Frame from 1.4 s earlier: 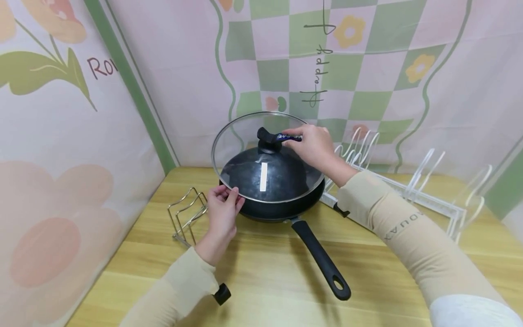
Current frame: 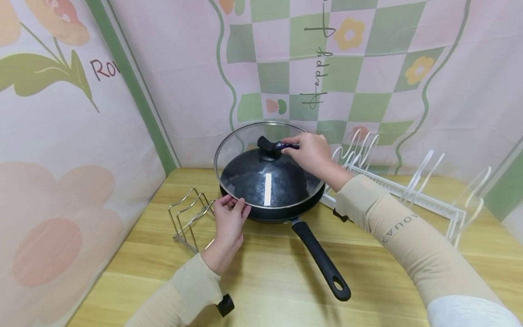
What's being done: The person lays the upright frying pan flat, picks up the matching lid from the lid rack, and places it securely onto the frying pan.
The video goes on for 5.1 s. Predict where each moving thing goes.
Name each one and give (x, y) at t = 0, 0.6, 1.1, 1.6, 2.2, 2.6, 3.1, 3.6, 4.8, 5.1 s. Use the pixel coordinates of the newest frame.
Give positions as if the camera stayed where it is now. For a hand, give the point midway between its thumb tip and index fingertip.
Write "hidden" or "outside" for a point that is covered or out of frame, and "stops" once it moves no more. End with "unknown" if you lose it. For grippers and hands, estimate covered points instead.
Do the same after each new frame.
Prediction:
glass pan lid with black handle: (270, 164) (270, 169) (270, 171) (271, 174) (271, 177) (272, 178) stops
left hand: (248, 197) (248, 201) (249, 202) (249, 203) (250, 205) stops
right hand: (292, 146) (290, 149) (291, 151) (291, 154) (291, 157) (292, 158) stops

